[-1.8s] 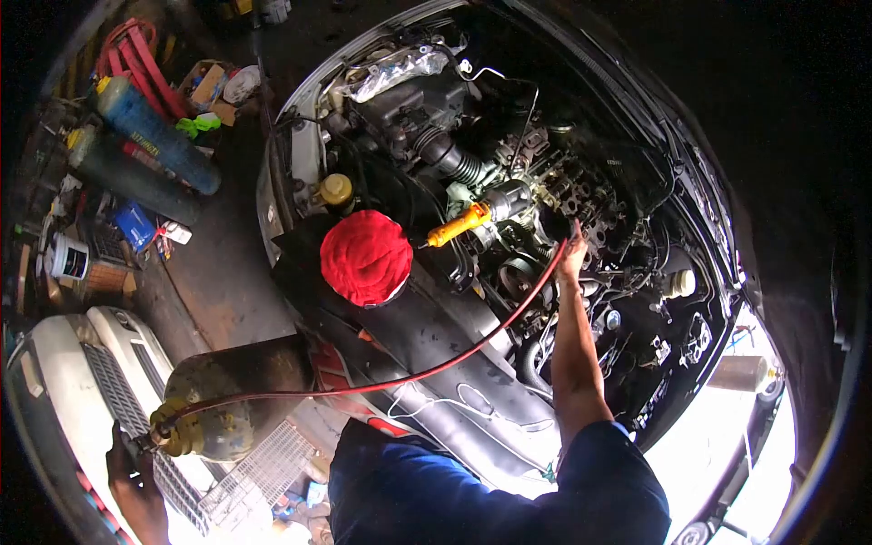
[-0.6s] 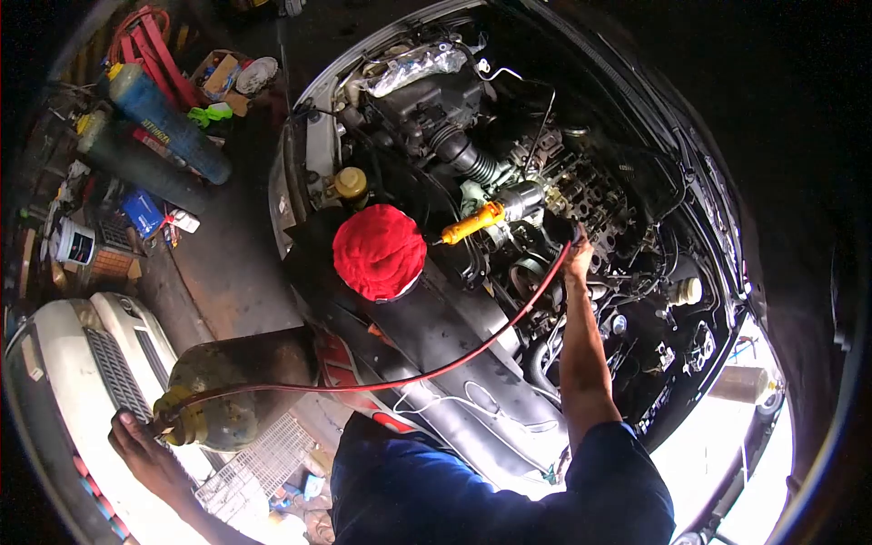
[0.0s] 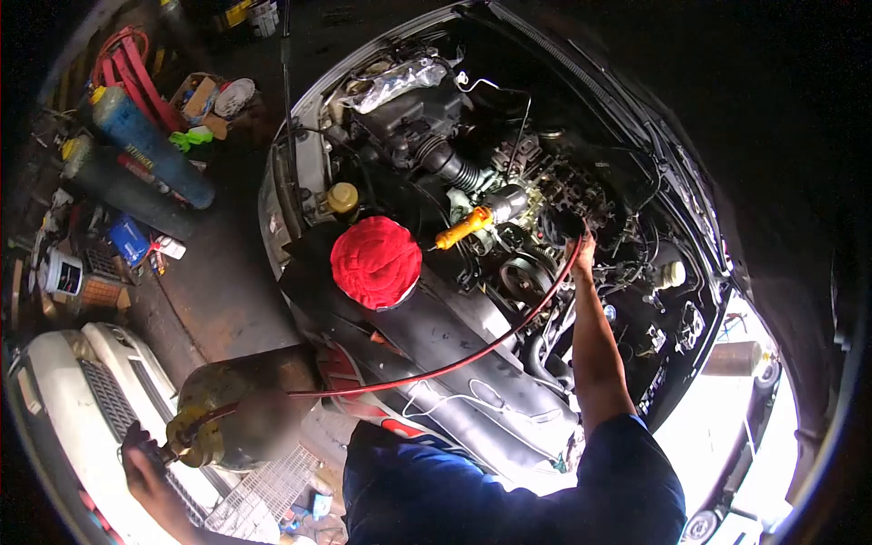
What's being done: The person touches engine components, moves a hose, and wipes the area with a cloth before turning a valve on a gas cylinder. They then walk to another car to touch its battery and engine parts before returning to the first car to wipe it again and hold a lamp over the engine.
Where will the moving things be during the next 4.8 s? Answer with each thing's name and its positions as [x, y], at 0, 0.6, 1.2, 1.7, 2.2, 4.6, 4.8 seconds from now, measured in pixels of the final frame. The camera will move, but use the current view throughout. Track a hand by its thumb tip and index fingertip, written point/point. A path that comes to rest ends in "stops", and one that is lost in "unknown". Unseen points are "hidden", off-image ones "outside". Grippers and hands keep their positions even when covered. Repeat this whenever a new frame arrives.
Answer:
red air hose: [436, 372] [432, 373] [426, 377] [428, 378] [417, 385] [427, 342] [427, 342]
left hand: [126, 444]/[138, 431] [123, 442]/[138, 433] [135, 441]/[131, 429] [142, 463]/[150, 441] [142, 481]/[157, 487] [173, 495]/[165, 467] [350, 483]/[340, 465]
right hand: [566, 240]/[576, 221] [567, 237]/[576, 218] [561, 242]/[571, 224] [559, 241]/[564, 230] [552, 240]/[563, 232] [535, 431]/[548, 407] [585, 446]/[596, 438]

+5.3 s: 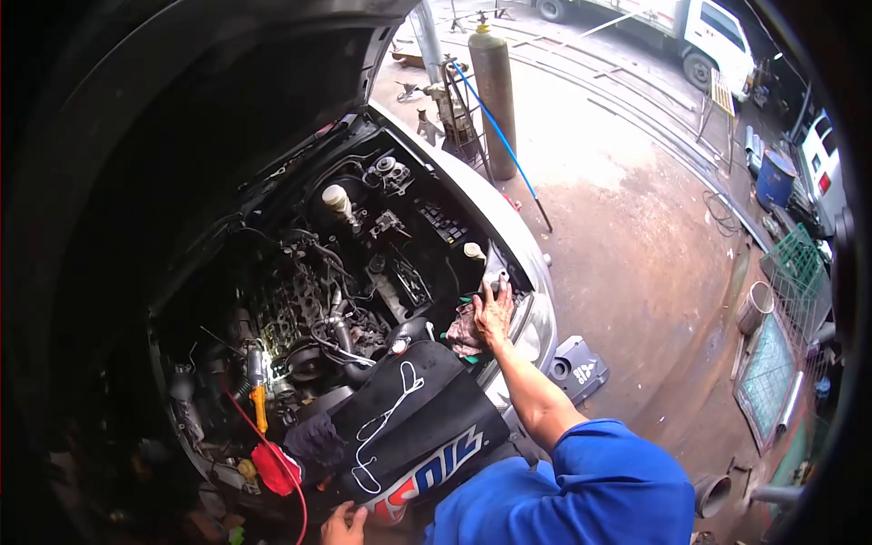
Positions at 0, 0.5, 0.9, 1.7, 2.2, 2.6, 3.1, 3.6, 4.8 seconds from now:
left hand: [364, 509]/[352, 504] [400, 481]/[385, 480] [429, 425]/[411, 423] unknown
right hand: [476, 298]/[487, 279] [483, 266]/[496, 249] [488, 265]/[499, 250] unknown

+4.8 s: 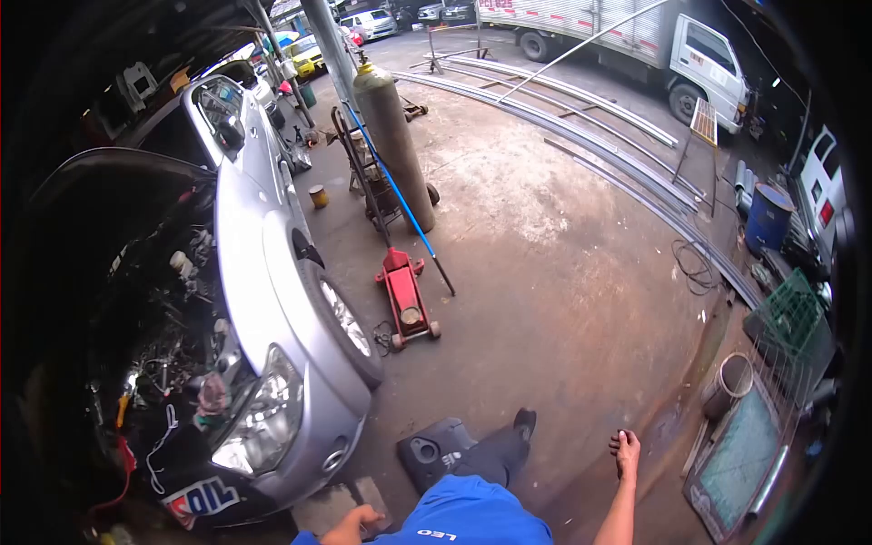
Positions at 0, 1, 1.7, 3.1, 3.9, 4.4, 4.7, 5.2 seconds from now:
left hand: [392, 513]/[384, 520] [531, 246]/[529, 257] [488, 142]/[488, 149] [384, 97]/[385, 100] [373, 96]/[375, 99] [332, 98]/[333, 100] [325, 90]/[326, 92] [343, 89]/[344, 90]
right hand: [621, 434]/[617, 436] [645, 235]/[645, 236] [567, 147]/[568, 152] [450, 93]/[451, 96] [370, 72]/[371, 73] [372, 77]/[374, 79] [381, 82]/[383, 84] [355, 68]/[356, 70]

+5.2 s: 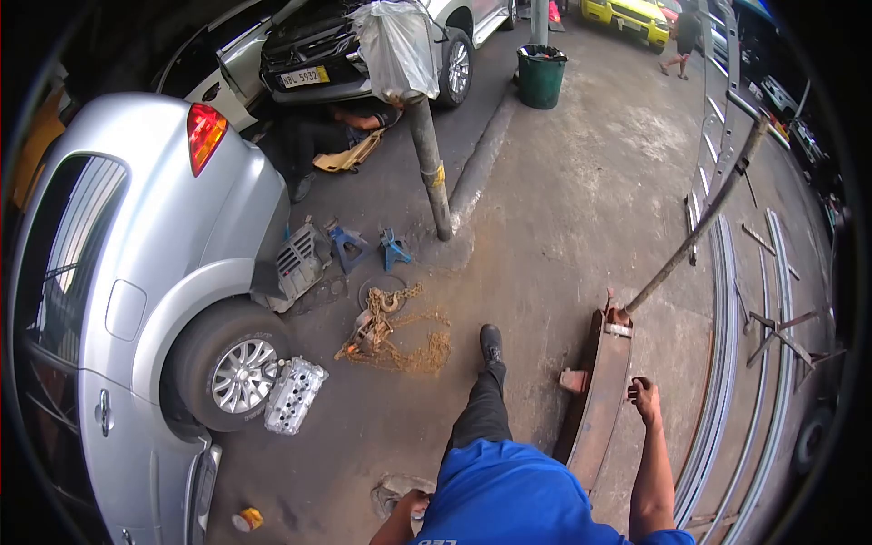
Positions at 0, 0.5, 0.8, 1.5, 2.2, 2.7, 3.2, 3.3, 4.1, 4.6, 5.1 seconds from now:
left hand: [431, 492]/[434, 493] [432, 235]/[431, 246] [438, 177]/[437, 189] [482, 174]/[486, 176] [410, 124]/[415, 124] [378, 102]/[381, 105] [322, 42]/[324, 46] [327, 26]/[328, 30] [333, 8]/[328, 10] stops
right hand: [634, 381]/[631, 383] [593, 297]/[592, 303] [585, 265]/[584, 270] [495, 73]/[496, 77] [429, 65]/[431, 69] [362, 23]/[362, 27] outside outside outside outside outside

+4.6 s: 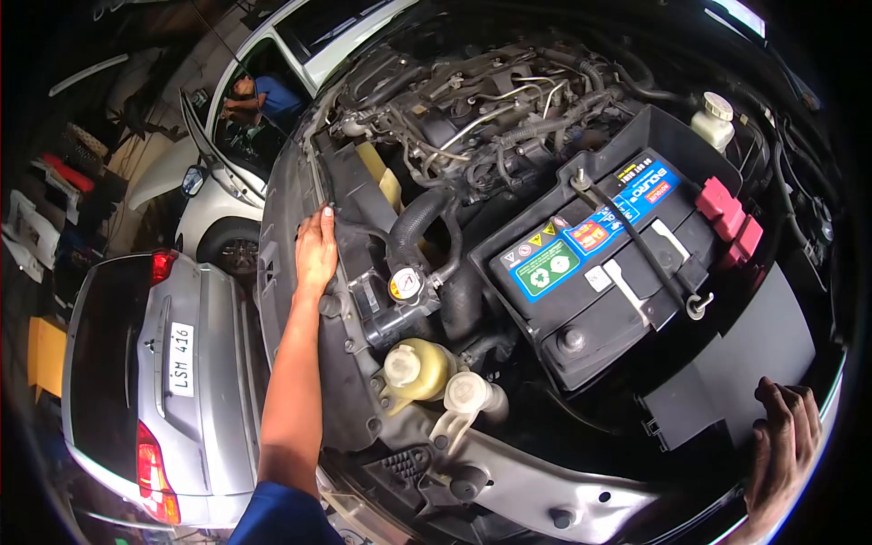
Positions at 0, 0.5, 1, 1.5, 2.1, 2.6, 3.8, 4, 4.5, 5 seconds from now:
left hand: [327, 210]/[325, 206] [327, 210]/[324, 206] [327, 210]/[323, 205] [327, 210]/[323, 204] [337, 190]/[324, 180] [403, 200]/[394, 195] [393, 180]/[388, 180] [395, 185]/[393, 184] [392, 180]/[388, 175] [384, 170]/[379, 164]
right hand: [770, 425]/[779, 392] [768, 424]/[783, 393] [769, 424]/[787, 390] [770, 421]/[789, 388] [761, 427]/[775, 394] [749, 438]/[769, 393] [766, 417]/[772, 381] [763, 406]/[766, 373] [771, 407]/[773, 373] [770, 410]/[778, 374]

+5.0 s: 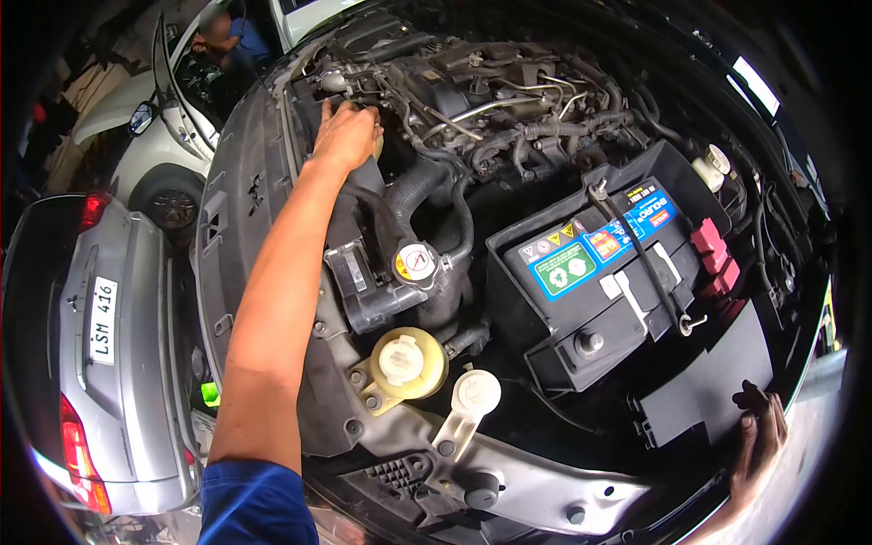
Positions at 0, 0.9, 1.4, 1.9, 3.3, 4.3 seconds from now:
yellowish radiator fan: [375, 140] [357, 116] stops
left hand: [379, 130]/[373, 122] [384, 143]/[376, 138] [389, 150]/[377, 147] [393, 169]/[393, 170] [384, 174]/[394, 171] [378, 144]/[384, 142]
right hand: [752, 411]/[754, 386] [752, 405]/[753, 385] [761, 393]/[762, 383] [766, 388]/[765, 380] stops

